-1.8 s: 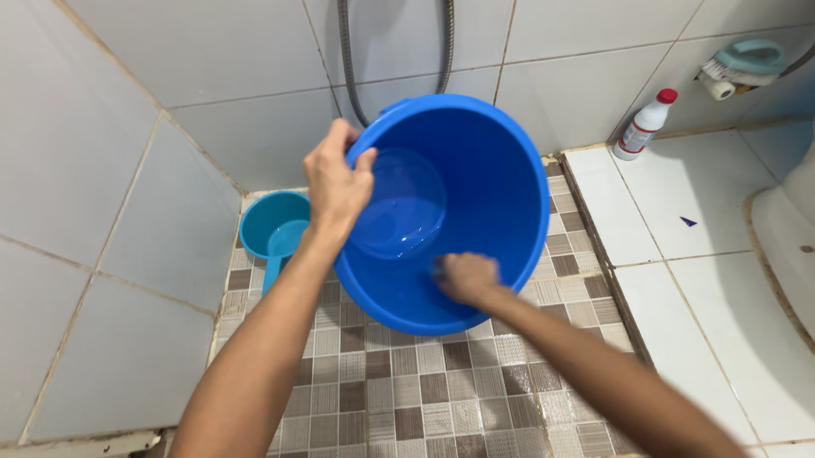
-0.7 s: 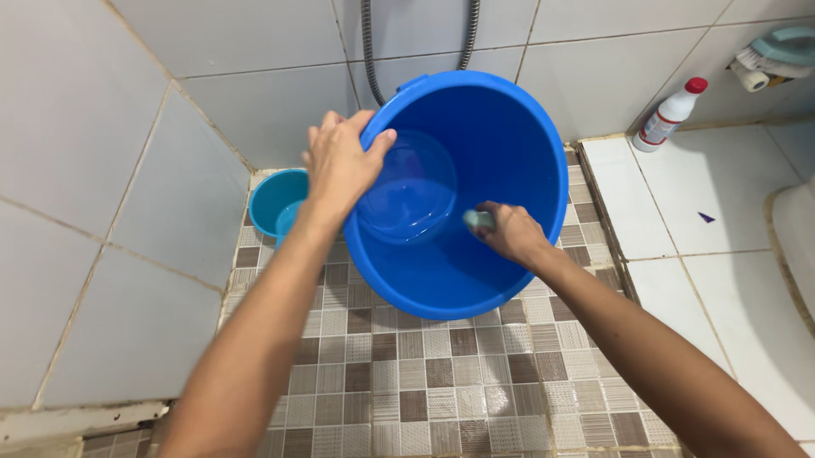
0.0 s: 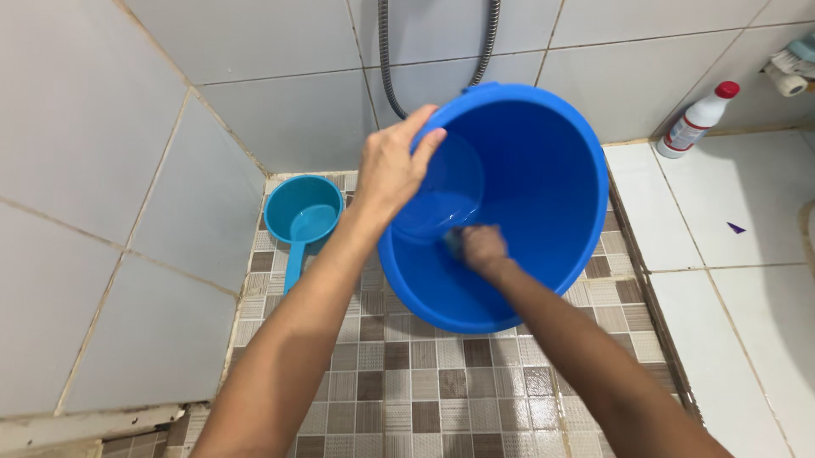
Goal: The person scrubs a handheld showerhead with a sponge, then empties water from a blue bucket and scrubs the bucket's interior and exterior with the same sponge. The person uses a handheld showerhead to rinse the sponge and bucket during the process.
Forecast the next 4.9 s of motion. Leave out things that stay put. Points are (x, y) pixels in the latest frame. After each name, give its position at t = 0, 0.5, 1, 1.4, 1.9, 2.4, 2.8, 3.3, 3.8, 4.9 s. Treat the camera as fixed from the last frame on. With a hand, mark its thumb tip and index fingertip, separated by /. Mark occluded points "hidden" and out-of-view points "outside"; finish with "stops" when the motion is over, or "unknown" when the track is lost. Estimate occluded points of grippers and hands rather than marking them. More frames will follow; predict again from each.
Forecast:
large blue plastic bucket: (492, 207) (484, 177) (480, 171) (480, 173) (484, 178) (471, 176) (459, 170) (439, 186) (437, 189) (456, 214)
pale green scrub brush: (457, 242) (405, 193) (412, 210) (474, 182) (435, 146) (457, 188) (480, 178) (517, 154) (563, 145) (509, 122)
left hand: (442, 130)/(437, 108) (416, 100)/(404, 84) (408, 91)/(401, 77) (409, 96)/(401, 80) (405, 104)/(393, 89) (393, 105)/(384, 89) (366, 129)/(359, 90) (348, 162)/(328, 141) (459, 262)/(454, 240) (413, 127)/(415, 118)
right hand: (454, 245)/(454, 237) (420, 202)/(417, 194) (420, 217)/(425, 214) (476, 185)/(479, 186) (438, 172)/(434, 152) (455, 192)/(462, 179) (493, 197)/(491, 161) (526, 180)/(534, 132) (566, 176)/(591, 132) (495, 137)/(515, 96)

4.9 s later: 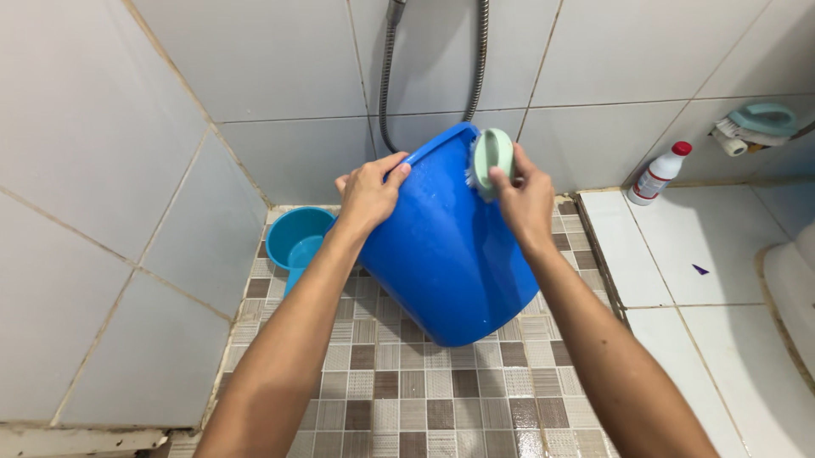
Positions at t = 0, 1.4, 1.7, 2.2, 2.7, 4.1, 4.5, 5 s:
large blue plastic bucket: (446, 242) (428, 242) (433, 237) (428, 233) (424, 239) (436, 214) (431, 212) (431, 208)
pale green scrub brush: (492, 163) (462, 169) (401, 197) (438, 192) (487, 198) (450, 173) (459, 186) (495, 192)
left hand: (409, 165)/(410, 157) (391, 173)/(390, 171) (371, 178)/(371, 180) (359, 179)/(364, 179) (352, 180)/(359, 178) (387, 182)/(375, 164) (389, 176)/(372, 156) (395, 170)/(379, 150)
right hand: (480, 175)/(496, 142) (455, 181)/(467, 155) (405, 202)/(419, 172) (440, 199)/(451, 174) (485, 203)/(497, 183) (439, 176)/(448, 146) (453, 187)/(466, 159) (507, 193)/(514, 168)

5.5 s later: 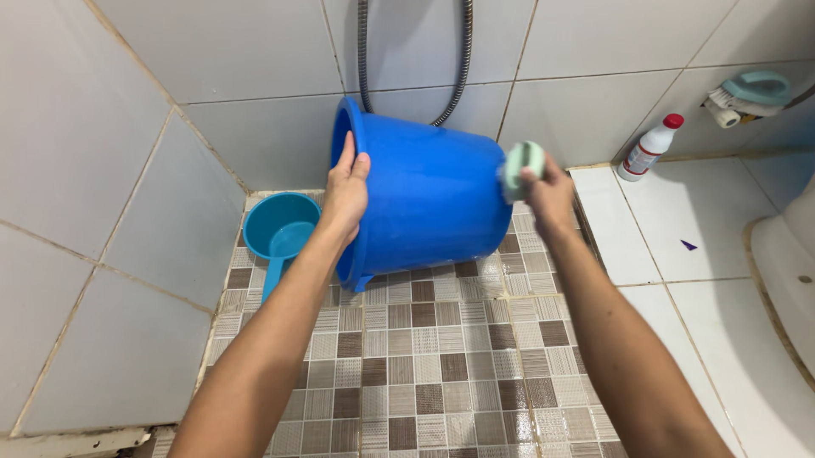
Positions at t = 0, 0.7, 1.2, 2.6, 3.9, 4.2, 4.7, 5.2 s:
large blue plastic bucket: (420, 193) (417, 196) (404, 211) (424, 203) (422, 196) stops
pale green scrub brush: (522, 172) (406, 192) (442, 167) (465, 187) (379, 218) (391, 199) (393, 198) (495, 190)
left hand: (366, 153)/(351, 131) (352, 151)/(344, 135) (359, 241)/(337, 198) (358, 184)/(355, 163) (353, 221)/(354, 209) (357, 198)/(361, 186) (356, 197)/(358, 184) (353, 197)/(354, 184)
right hand: (519, 171)/(523, 150) (405, 203)/(424, 169) (438, 174)/(463, 143) (459, 199)/(473, 172) (385, 239)/(402, 198) (391, 213)/(409, 174) (390, 222)/(408, 183) (495, 203)/(515, 171)

